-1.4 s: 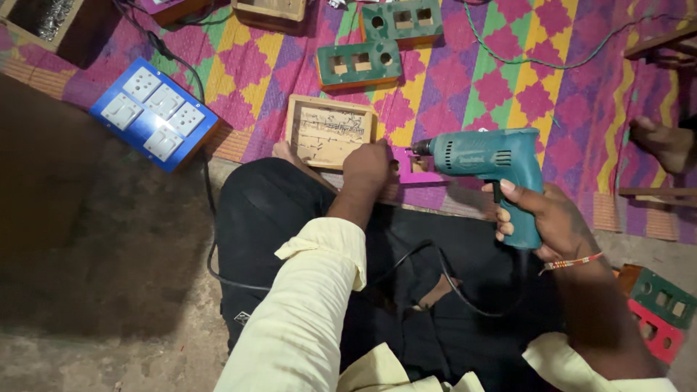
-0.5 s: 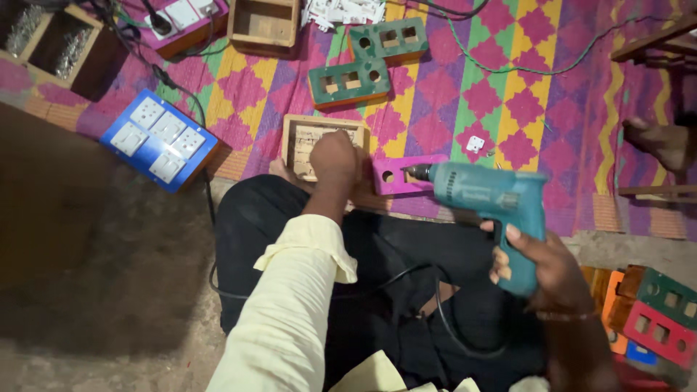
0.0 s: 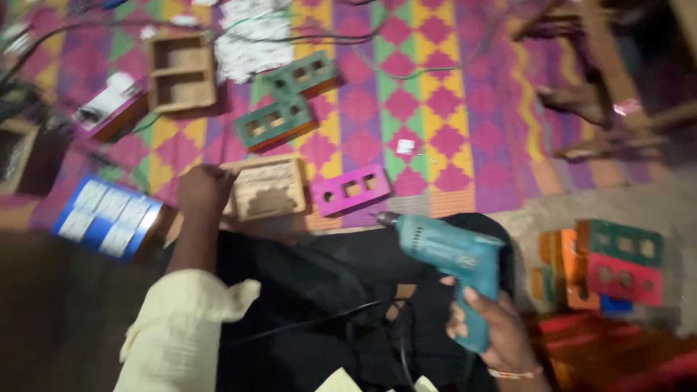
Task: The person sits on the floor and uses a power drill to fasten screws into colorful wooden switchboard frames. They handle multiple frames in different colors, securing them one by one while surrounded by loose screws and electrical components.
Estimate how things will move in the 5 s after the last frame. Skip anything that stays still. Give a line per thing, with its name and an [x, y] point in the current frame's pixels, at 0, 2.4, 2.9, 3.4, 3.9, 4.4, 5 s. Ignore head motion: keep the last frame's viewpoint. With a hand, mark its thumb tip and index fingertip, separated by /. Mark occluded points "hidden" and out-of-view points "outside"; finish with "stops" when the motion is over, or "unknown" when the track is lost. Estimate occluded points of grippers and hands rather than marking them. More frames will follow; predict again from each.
teal power drill: [455, 257] hidden [476, 218] [440, 182] stops
green switchboard frame: [625, 242] [537, 136] [371, 168] [366, 170] [368, 177] stops
left hand: [242, 167]/[228, 174] [514, 152]/[516, 129] [362, 183]/[355, 150] [353, 178]/[353, 153] [357, 177]/[360, 162] stops

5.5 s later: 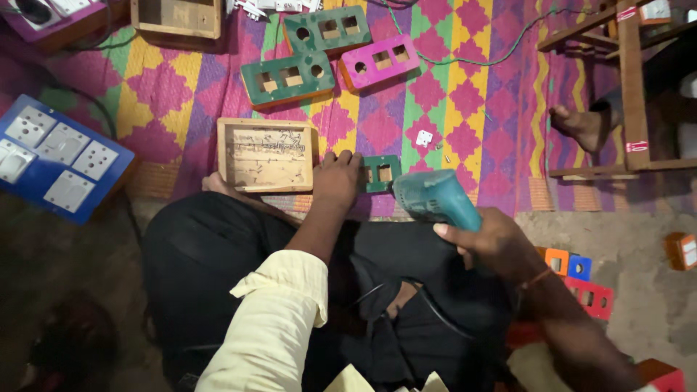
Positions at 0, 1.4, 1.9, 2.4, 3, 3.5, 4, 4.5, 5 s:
teal power drill: [438, 197] [455, 192] [490, 209] [493, 224] [489, 225] [414, 222] [406, 214] [406, 213] [399, 210]
left hand: [354, 171]/[358, 153] [356, 170]/[360, 153] [377, 179]/[382, 171] [393, 188]/[393, 189] [312, 150]/[308, 147] [318, 175]/[321, 160] [331, 175]/[335, 165] [330, 170]/[333, 166] [328, 169]/[332, 166]
right hand: [441, 230]/[462, 247] [462, 220]/[461, 226] [497, 240]/[484, 234] [501, 253]/[484, 247] [499, 254]/[481, 245] [424, 258]/[417, 254] [414, 250]/[407, 245] [414, 249]/[408, 246] [409, 243]/[410, 248]

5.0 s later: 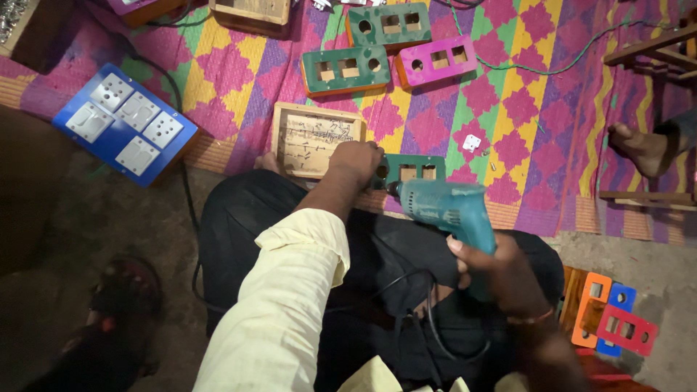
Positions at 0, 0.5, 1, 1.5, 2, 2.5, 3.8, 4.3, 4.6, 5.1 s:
teal power drill: [449, 208] [432, 192] [434, 192] [454, 195] [499, 227] [510, 241] [458, 174] [453, 170] [457, 170] [452, 167]
left hand: [371, 160]/[375, 157] [373, 173]/[372, 162] [371, 163]/[373, 160] [369, 173]/[373, 160] [378, 178]/[387, 167] [383, 186]/[379, 178] [369, 155]/[367, 154] stops
right hand: [456, 244]/[454, 250] [437, 230]/[459, 248] [440, 230]/[455, 243] [462, 228]/[458, 232] [515, 261]/[494, 253] [520, 275]/[495, 266] [462, 205]/[453, 205] [456, 201]/[453, 206] stops

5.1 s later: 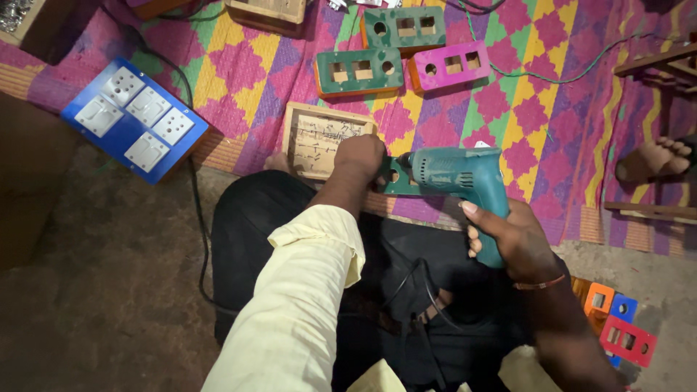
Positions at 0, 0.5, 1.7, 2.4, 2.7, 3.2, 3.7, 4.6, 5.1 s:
teal power drill: [464, 176] [471, 178] [455, 168] [453, 154] [458, 155] [507, 184] [530, 235] [523, 201] [519, 195]
green switchboard frame: [412, 180] [413, 178] [413, 179] [414, 178] [416, 177] [418, 177] [419, 175] [429, 176] [428, 176]
left hand: [375, 156]/[375, 155] [375, 162]/[374, 157] [377, 151]/[376, 151] [378, 147]/[376, 150] [377, 156]/[377, 154] [390, 164]/[391, 155] [405, 149]/[400, 150] [424, 177]/[428, 154] [426, 176]/[431, 154]
right hand: [468, 208]/[466, 215] [477, 207]/[469, 207] [455, 202]/[466, 216] [455, 189]/[473, 204] [463, 186]/[473, 198] [519, 215]/[499, 214] [540, 268]/[515, 257] [523, 234]/[510, 228] [521, 226]/[507, 223]

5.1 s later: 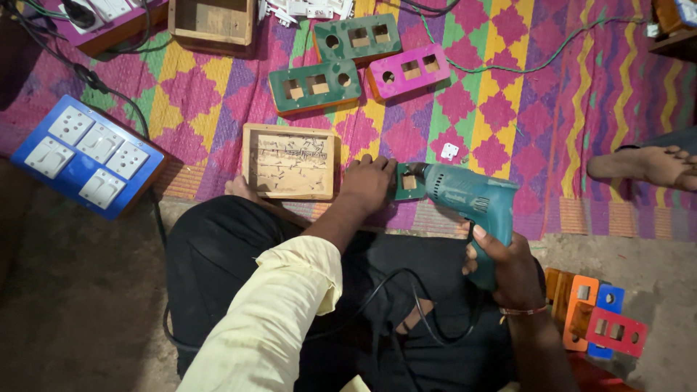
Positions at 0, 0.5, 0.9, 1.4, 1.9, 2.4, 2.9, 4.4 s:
teal power drill: [475, 198] [475, 195] [477, 193] [479, 195] [477, 194] [472, 177] [469, 157] [485, 169]
left hand: [389, 183]/[392, 160] [391, 180]/[393, 161] [391, 180]/[393, 161] [391, 178]/[394, 160] [394, 185]/[394, 162] [394, 201]/[393, 163] [396, 205]/[394, 165] [397, 192]/[396, 160]
right hand: [478, 232]/[467, 228] [478, 226]/[467, 224] [481, 226]/[468, 224] [483, 227]/[471, 226] [482, 226]/[471, 224] [473, 211]/[470, 215] [472, 190]/[489, 207] [494, 197]/[492, 203]

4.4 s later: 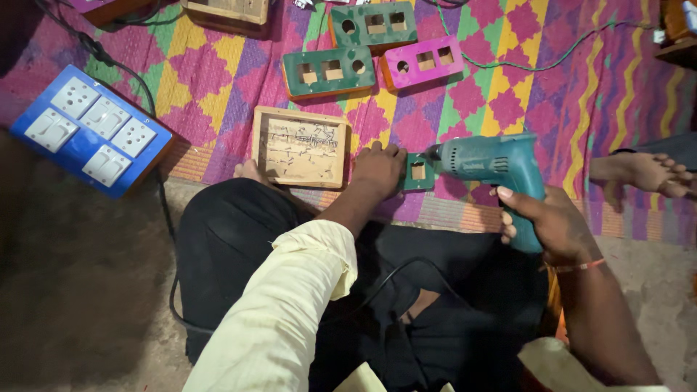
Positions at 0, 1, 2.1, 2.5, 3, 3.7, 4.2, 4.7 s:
teal power drill: [495, 163] [547, 226] [534, 221] [530, 220] [538, 221] [568, 228] [550, 232] [543, 225]
green switchboard frame: [399, 172] [395, 171] [401, 170] [413, 124] [409, 109] stops
red switchboard frame: [606, 325] [606, 325] [606, 325] [606, 325] [606, 325] [619, 321] [631, 145] [412, 178]
left hand: [402, 183]/[402, 151] [416, 155]/[416, 153] [375, 170]/[384, 141] [395, 142]/[407, 109] [538, 145]/[544, 103] [577, 322]/[613, 292] [560, 180]/[621, 123] [383, 203]/[396, 154]
right hand: [503, 191]/[499, 197] [565, 265]/[525, 249] [548, 262]/[511, 243] [538, 259]/[508, 240] [532, 250]/[514, 241] [566, 243]/[542, 244] [540, 247]/[524, 243] [538, 262]/[523, 252]

